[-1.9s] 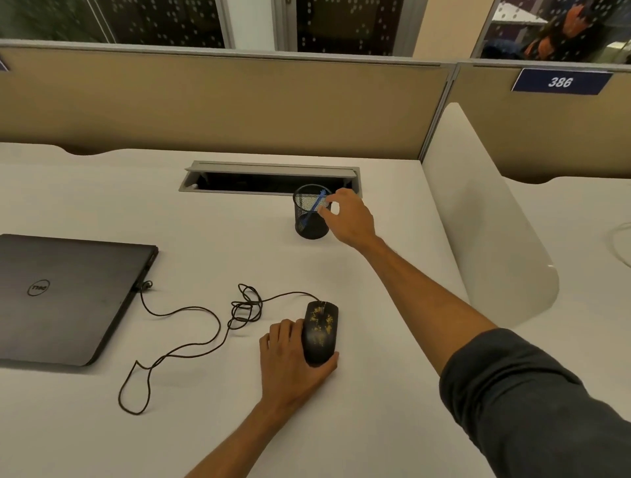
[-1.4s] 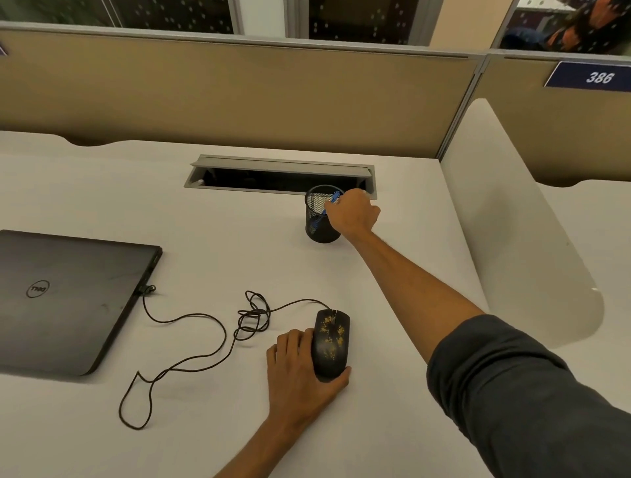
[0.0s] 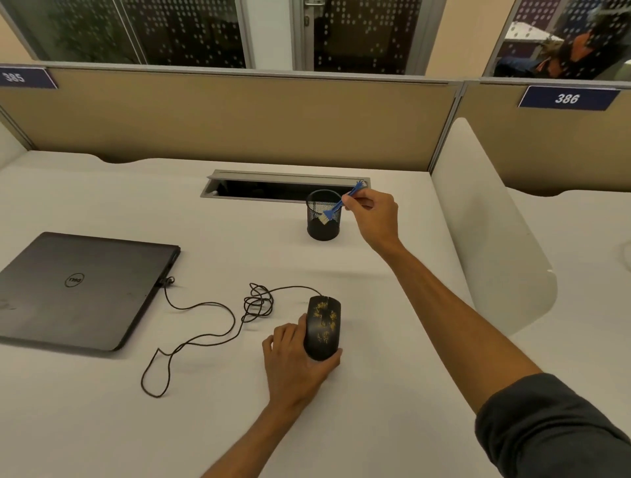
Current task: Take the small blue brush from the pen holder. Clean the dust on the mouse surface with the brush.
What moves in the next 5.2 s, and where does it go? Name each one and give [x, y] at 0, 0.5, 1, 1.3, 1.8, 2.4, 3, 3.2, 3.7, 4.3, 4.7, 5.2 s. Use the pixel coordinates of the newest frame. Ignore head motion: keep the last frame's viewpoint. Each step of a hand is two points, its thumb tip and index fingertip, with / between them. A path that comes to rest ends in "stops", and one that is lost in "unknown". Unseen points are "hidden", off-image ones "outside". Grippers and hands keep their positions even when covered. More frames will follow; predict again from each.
black wired mouse: [322, 327] [328, 367] [298, 472] outside outside outside outside outside outside outside outside outside
small blue brush: [342, 202] [384, 282] [392, 420] outside outside outside outside outside outside outside outside outside
left hand: [343, 352]/[312, 319] [353, 397]/[310, 353] outside/[283, 444] outside outside outside outside outside outside outside outside outside
right hand: [347, 195]/[351, 196] [390, 273]/[390, 271] [394, 415]/[400, 397] outside outside outside outside outside outside outside outside outside

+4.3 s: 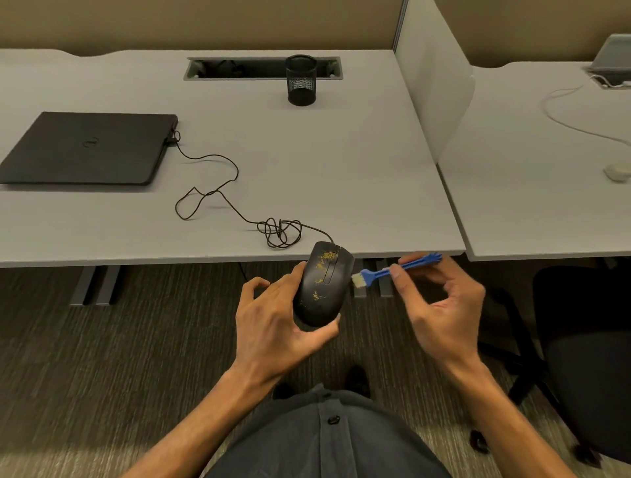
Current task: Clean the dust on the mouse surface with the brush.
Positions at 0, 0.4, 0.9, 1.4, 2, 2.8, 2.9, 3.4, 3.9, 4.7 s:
small blue brush: [396, 269] [345, 287] [345, 283] [352, 264] [382, 235] [397, 243] [390, 253] [400, 255] [403, 270] [355, 317]
left hand: [343, 314]/[309, 265] [342, 318]/[309, 270] [341, 320]/[308, 272] [342, 324]/[309, 274] [340, 324]/[308, 271] [343, 327]/[315, 268] [345, 328]/[317, 269] [347, 324]/[317, 266] [348, 320]/[314, 265] [354, 312]/[315, 262]
right hand: [393, 271]/[400, 259] [346, 288]/[347, 272] [346, 280]/[346, 267] [351, 260]/[355, 248] [377, 233]/[386, 222] [396, 240]/[403, 229] [388, 249]/[395, 237] [397, 252]/[406, 244] [396, 271]/[408, 261] [354, 321]/[354, 310]

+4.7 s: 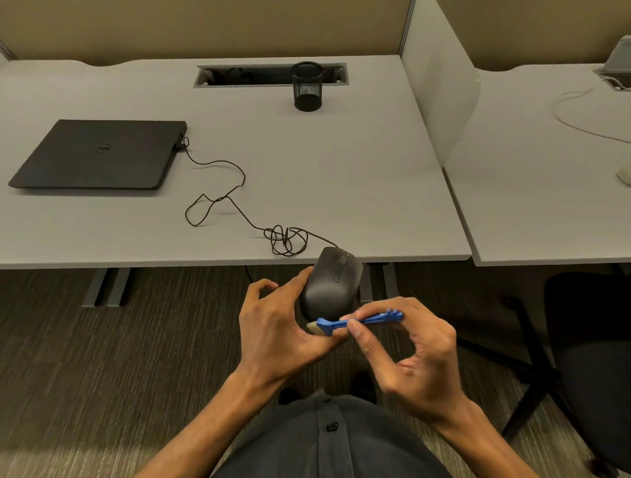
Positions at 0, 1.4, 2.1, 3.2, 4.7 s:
black wired mouse: [331, 286] [352, 292] [360, 299] [353, 298] [344, 276]
small blue brush: [355, 321] [422, 245] [413, 234] [433, 254] [436, 249]
left hand: [354, 316]/[316, 266] [363, 330]/[336, 269] [369, 337]/[341, 275] [369, 340]/[336, 268] [358, 317]/[329, 247]
right hand: [353, 325]/[354, 314] [418, 244]/[427, 234] [408, 232]/[419, 221] [431, 249]/[438, 241] [433, 247]/[443, 236]

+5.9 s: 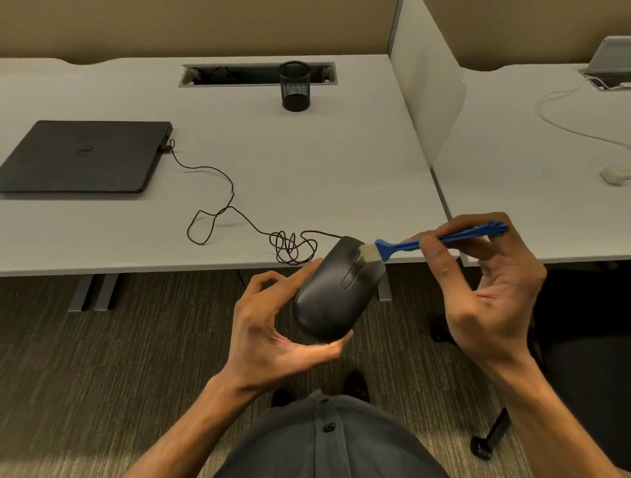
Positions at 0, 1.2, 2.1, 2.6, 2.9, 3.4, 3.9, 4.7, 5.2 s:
black wired mouse: [338, 289] [342, 301] [330, 285] [343, 292] [339, 289] [341, 290] [342, 295] [355, 304] [349, 298]
small blue brush: [433, 240] [422, 223] [414, 252] [423, 233] [409, 253] [412, 248] [414, 240] [421, 233] [424, 243]
left hand: [347, 335]/[317, 259] [352, 348]/[325, 268] [349, 323]/[316, 255] [360, 331]/[329, 262] [356, 327]/[326, 261] [353, 326]/[321, 265] [352, 331]/[320, 267] [362, 335]/[335, 277] [359, 334]/[326, 270]
right hand: [427, 243]/[438, 228] [413, 223]/[427, 211] [413, 245]/[426, 233] [418, 222]/[432, 212] [402, 240]/[418, 227] [400, 239]/[419, 227] [401, 233]/[419, 220] [404, 227]/[428, 214] [414, 235]/[431, 227]

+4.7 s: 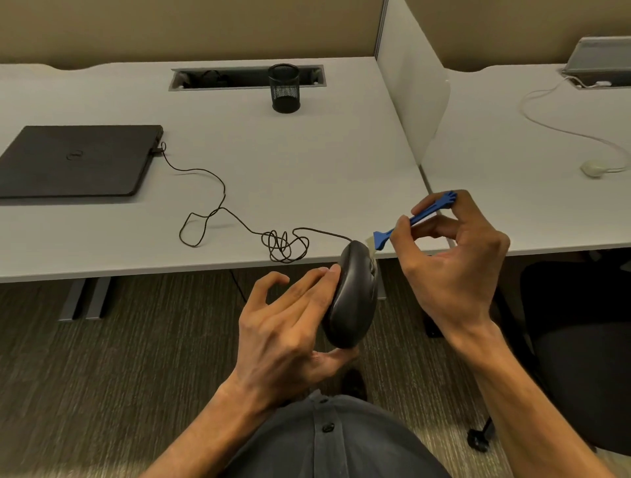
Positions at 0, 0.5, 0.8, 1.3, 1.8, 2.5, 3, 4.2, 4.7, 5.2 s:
black wired mouse: [350, 294] [344, 288] [337, 277] [325, 276] [325, 275] [318, 267] [321, 272] [270, 280] [258, 256] [263, 252]
small blue brush: [411, 222] [415, 232] [377, 264] [425, 238] [411, 218] [404, 222] [406, 216] [349, 207] [292, 269] [358, 218]
left hand: [358, 324]/[330, 268] [355, 323]/[321, 262] [352, 311]/[316, 255] [337, 317]/[307, 251] [334, 317]/[308, 250] [326, 307]/[305, 249] [327, 315]/[305, 250] [271, 327]/[257, 252] [262, 300]/[248, 236] [269, 290]/[255, 235]
right hand: [394, 218]/[417, 203] [404, 225]/[420, 216] [372, 261]/[385, 250] [416, 235]/[432, 224] [399, 215]/[418, 202] [394, 230]/[402, 203] [396, 220]/[406, 197] [338, 203]/[351, 192] [283, 267]/[286, 252] [354, 211]/[365, 199]

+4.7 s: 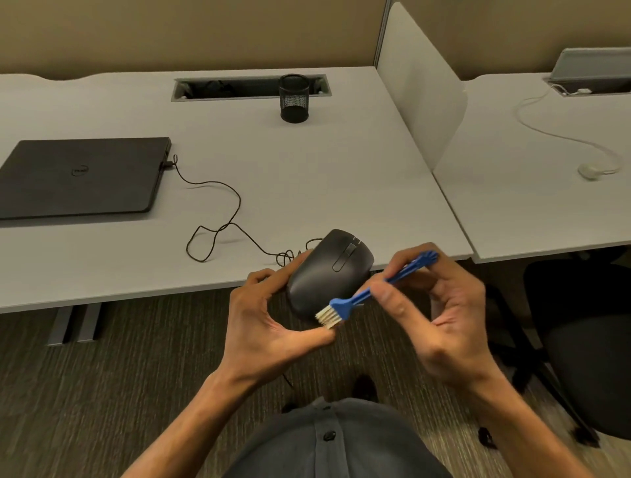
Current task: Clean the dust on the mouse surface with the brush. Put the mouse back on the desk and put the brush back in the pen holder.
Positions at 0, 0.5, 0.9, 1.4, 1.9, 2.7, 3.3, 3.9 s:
black wired mouse: [329, 275] [333, 270] [329, 204] [323, 99] [319, 133] [304, 159] stops
small blue brush: [377, 289] [434, 233] [456, 193] [442, 121] [416, 114] [362, 105] [314, 73] [295, 86]
left hand: [338, 321]/[310, 254] [344, 310]/[317, 253] [348, 231]/[316, 199] [344, 113]/[315, 99] [337, 140]/[308, 131] [319, 169]/[292, 160] [299, 165]/[284, 155] [293, 157]/[283, 149]
right hand: [375, 288]/[380, 273] [430, 226]/[445, 215] [458, 186]/[464, 180] [446, 116]/[446, 111] [421, 112]/[419, 103] [365, 101]/[371, 95] [319, 66]/[322, 67] [306, 69]/[317, 67]

